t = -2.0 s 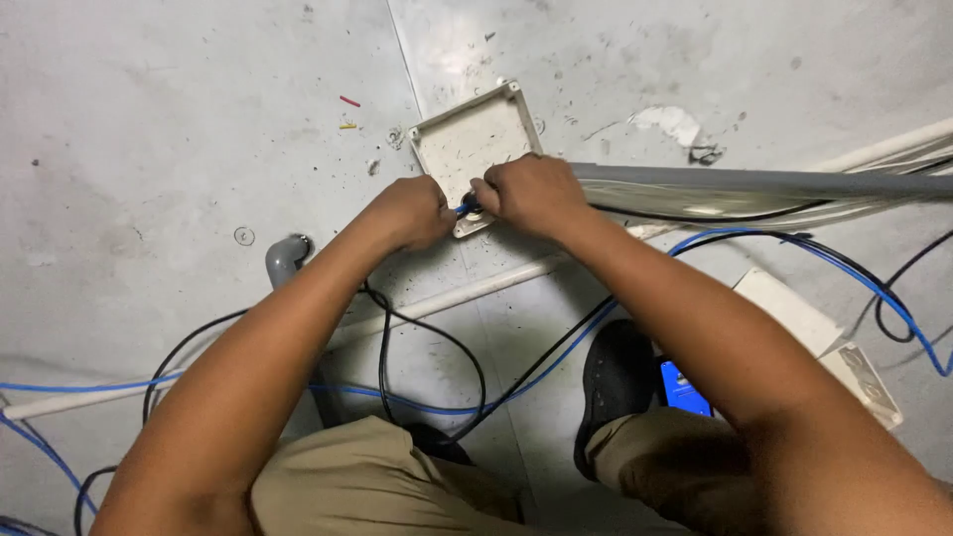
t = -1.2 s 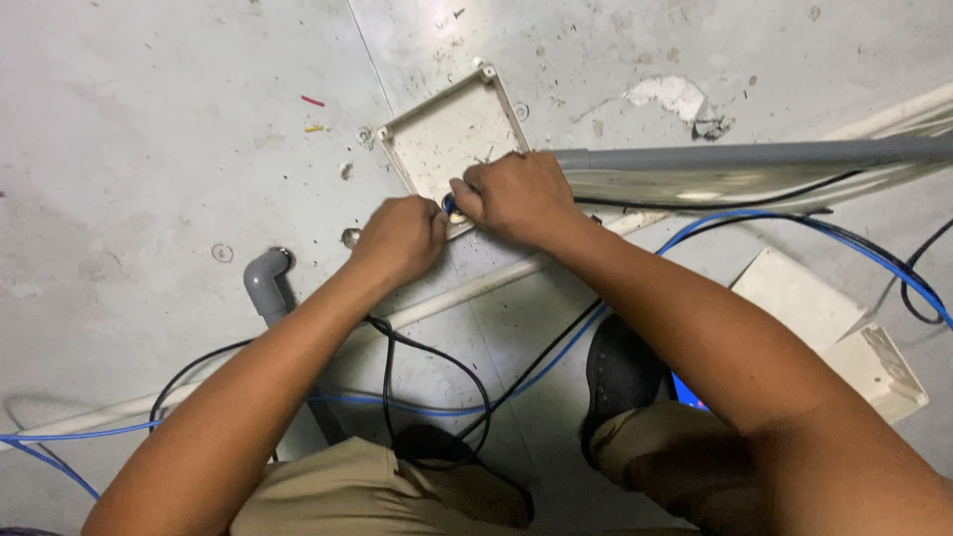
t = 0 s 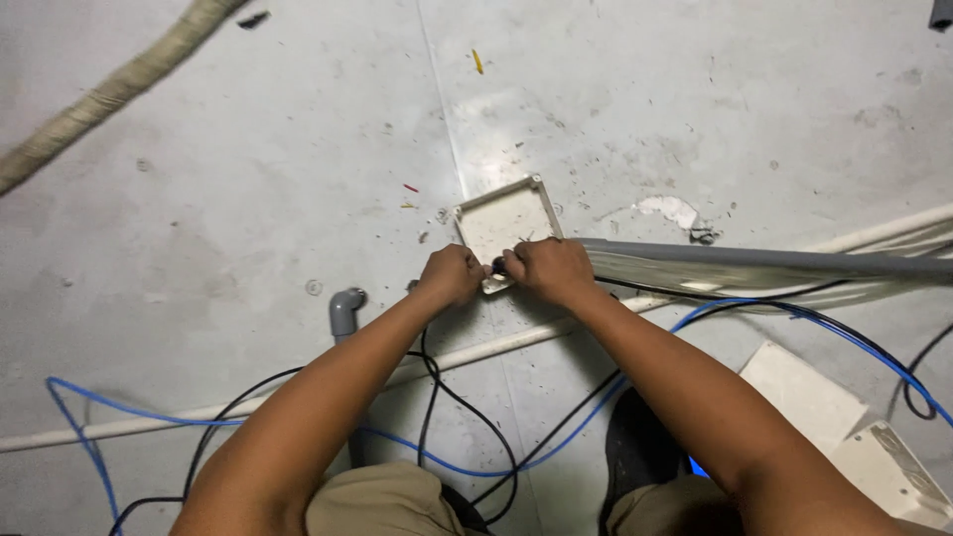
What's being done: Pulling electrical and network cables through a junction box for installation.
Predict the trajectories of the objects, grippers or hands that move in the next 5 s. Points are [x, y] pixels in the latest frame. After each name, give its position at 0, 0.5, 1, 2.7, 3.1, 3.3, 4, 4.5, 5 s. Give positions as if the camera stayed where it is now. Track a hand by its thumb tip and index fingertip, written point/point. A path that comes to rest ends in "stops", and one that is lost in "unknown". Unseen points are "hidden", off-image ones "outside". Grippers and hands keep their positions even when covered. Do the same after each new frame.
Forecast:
blue and black cables: [496, 266] [479, 277] [451, 287] hidden [398, 234] [404, 241] [481, 286] [378, 322] [443, 280]
bundle of whitish cables: [700, 277] [698, 315] [709, 340] [717, 334] [717, 334] [717, 334] [717, 334] [717, 334] [730, 280]
left hand: [485, 269]/[475, 275] [468, 288]/[459, 287] [427, 322]/[423, 308] unknown
right hand: [507, 254]/[526, 265] [506, 254]/[523, 266] [507, 262]/[525, 270] [465, 256]/[475, 253] [499, 238]/[501, 233] [487, 260]/[486, 248] [530, 234]/[519, 189] [584, 257]/[586, 237] [527, 290]/[527, 261]

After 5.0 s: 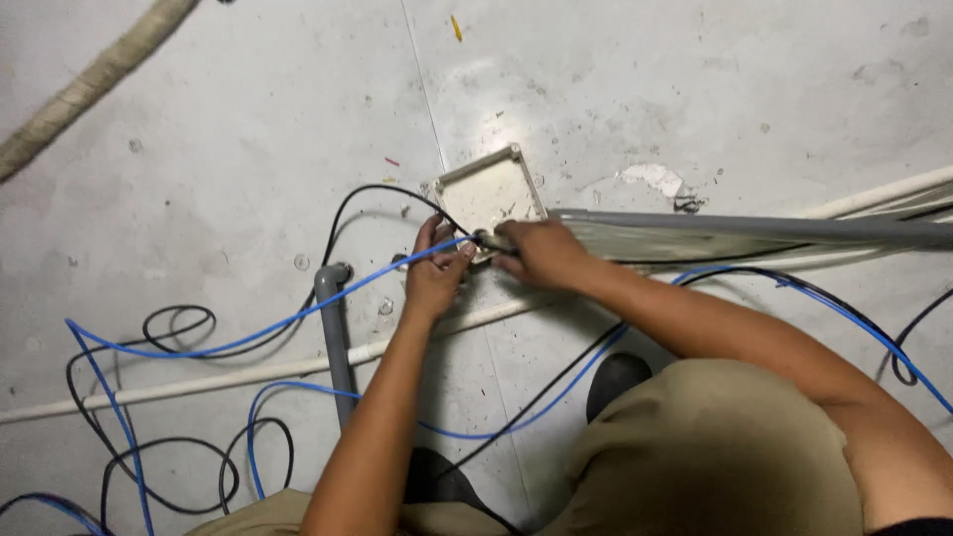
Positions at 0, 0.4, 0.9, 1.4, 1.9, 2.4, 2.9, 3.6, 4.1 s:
blue and black cables: [417, 256] [409, 247] [399, 237] [411, 223] [409, 227] [424, 236] [436, 234] [446, 234] [440, 243]
bundle of whitish cables: [677, 246] [667, 250] [668, 244] [670, 247] [677, 256] [662, 224] [729, 262] [725, 237] [740, 279]
left hand: [474, 247]/[438, 220] [462, 235]/[451, 234] [411, 213]/[427, 217] [481, 239]/[463, 222] [468, 235]/[459, 233] [472, 236]/[470, 242] [477, 240]/[467, 264] [484, 236]/[481, 254] [484, 247]/[480, 266]
right hand: [498, 264]/[499, 235] [500, 257]/[505, 237] [501, 253]/[507, 240] [499, 252]/[504, 239] [490, 256]/[511, 251] [491, 244]/[507, 247] [493, 245]/[512, 256] [497, 230]/[513, 249] [495, 250]/[513, 265]

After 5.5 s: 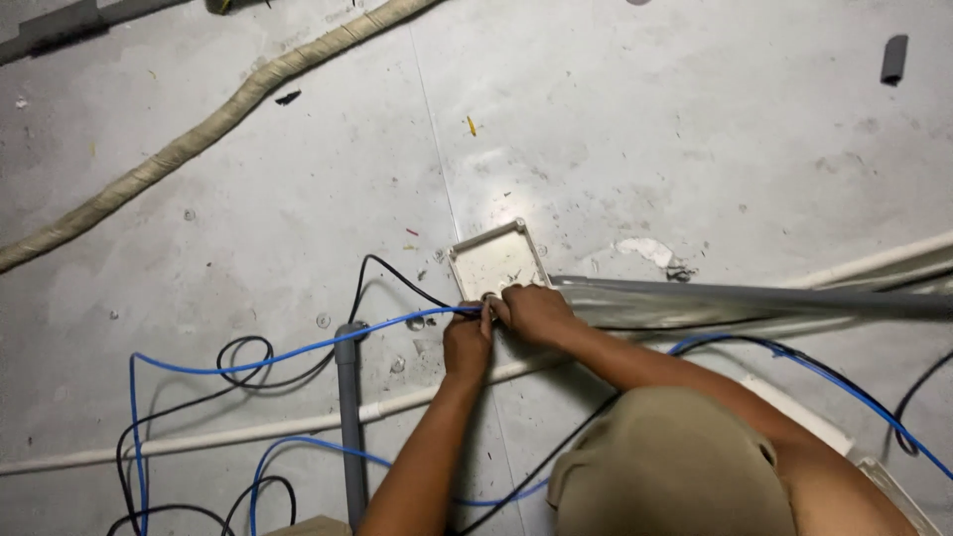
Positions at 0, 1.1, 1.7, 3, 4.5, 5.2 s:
blue and black cables: [444, 310] [411, 381] [423, 349] [482, 310] [430, 357] [432, 344]

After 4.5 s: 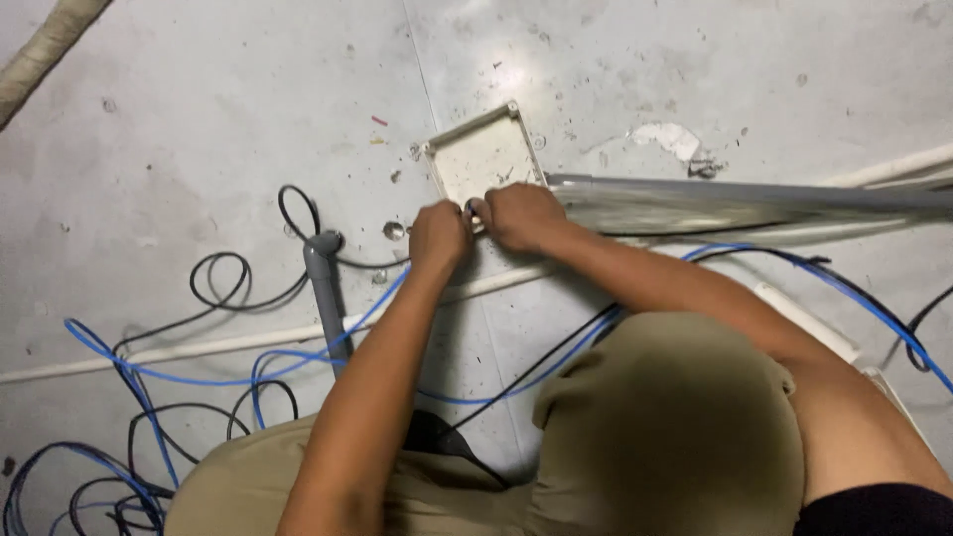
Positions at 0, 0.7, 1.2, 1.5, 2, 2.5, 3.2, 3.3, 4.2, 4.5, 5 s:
blue and black cables: [404, 274] [407, 257] [390, 264] [403, 259] [408, 277] [417, 265] [421, 259] [423, 253] [412, 250] [392, 259] [394, 265]
left hand: [464, 214]/[458, 224] [470, 205]/[464, 214] [450, 217]/[453, 228] [461, 211]/[463, 223] [463, 224]/[464, 235] [470, 215]/[469, 225] [477, 217]/[475, 228] [475, 211]/[478, 224] [468, 205]/[467, 213] [463, 217]/[455, 217] [459, 221]/[458, 221]
right hand: [475, 202]/[496, 215] [480, 212]/[495, 220] [495, 227]/[495, 209] [490, 222]/[488, 216] [485, 215]/[498, 205] [479, 212]/[493, 211] [487, 211]/[503, 224] [485, 204]/[506, 219] [483, 208]/[499, 213] [485, 212]/[493, 234] [484, 224]/[500, 222]

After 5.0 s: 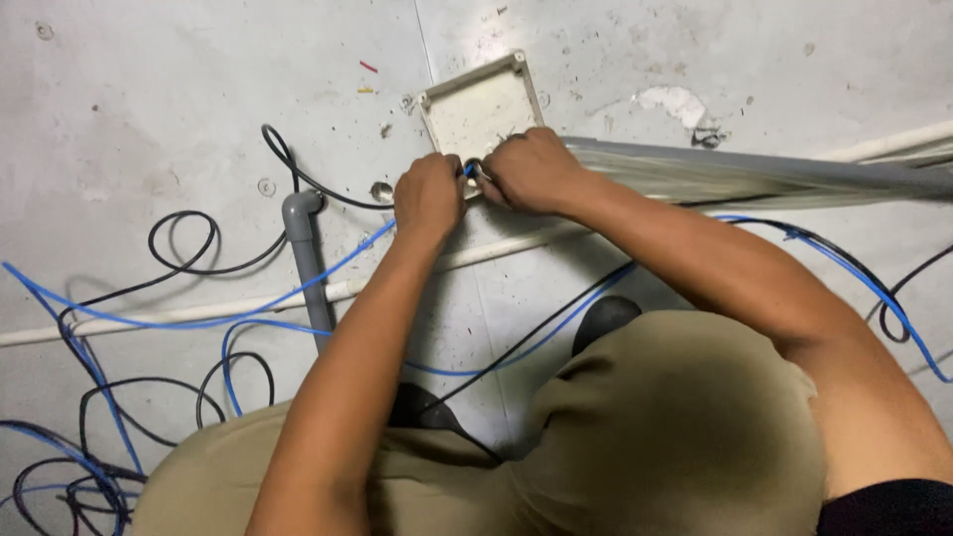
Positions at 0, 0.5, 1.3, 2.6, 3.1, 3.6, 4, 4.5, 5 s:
bundle of whitish cables: [677, 180] [678, 185] [694, 187] [678, 187] [695, 187] [701, 202] [673, 192] [697, 191] [664, 182]
left hand: [460, 178]/[457, 178] [454, 180]/[456, 181] [458, 184]/[458, 187] [447, 179]/[455, 190] [450, 183]/[455, 189] [444, 174]/[454, 186] [443, 164]/[453, 184] [439, 166]/[452, 184] [445, 175]/[446, 175]
right hand: [487, 181]/[504, 180] [508, 166]/[510, 164] [494, 168]/[505, 151] [510, 174]/[515, 165] [492, 170]/[513, 170] [489, 154]/[501, 157] [505, 190]/[498, 174] [496, 177]/[490, 151] [501, 185]/[494, 167]

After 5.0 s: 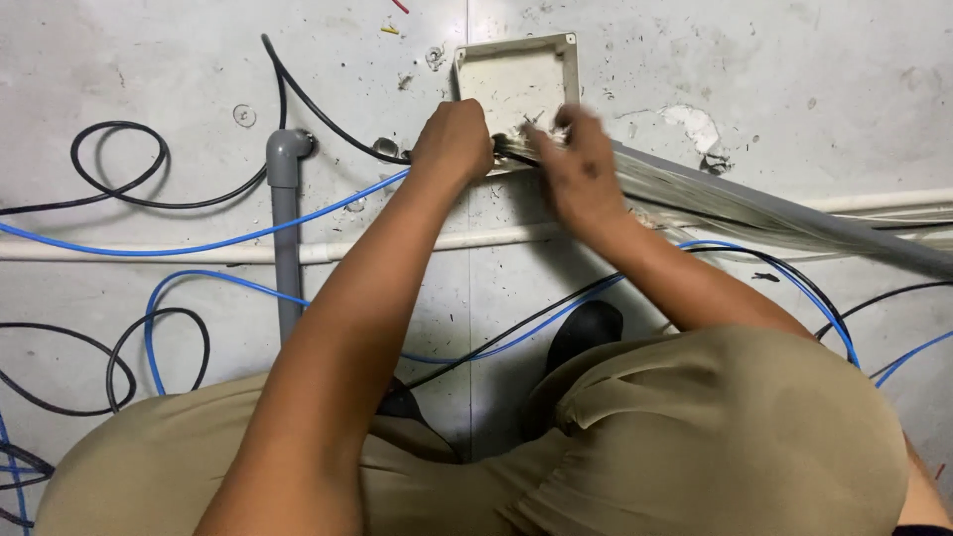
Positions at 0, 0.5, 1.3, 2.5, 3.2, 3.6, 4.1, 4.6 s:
blue and black cables: [402, 174] [377, 192] [408, 193] [400, 125] [405, 171] [399, 200] [399, 182] [338, 172]
bundle of whitish cables: [707, 201] [724, 211] [713, 213] [719, 205] [708, 183] [718, 205] [727, 197] [734, 223]
left hand: [477, 148]/[476, 148] [480, 150]/[474, 148] [494, 155]/[480, 164] [475, 119]/[486, 131] [485, 127]/[480, 147] [493, 154]/[482, 163] [495, 156]/[479, 170] [470, 180]/[450, 186]
right hand: [535, 171]/[532, 150] [552, 150]/[554, 145] [525, 161]/[517, 126] [527, 171]/[537, 159] [521, 153]/[521, 136] [527, 164]/[531, 157] [530, 157]/[529, 150] [535, 180]/[543, 164]

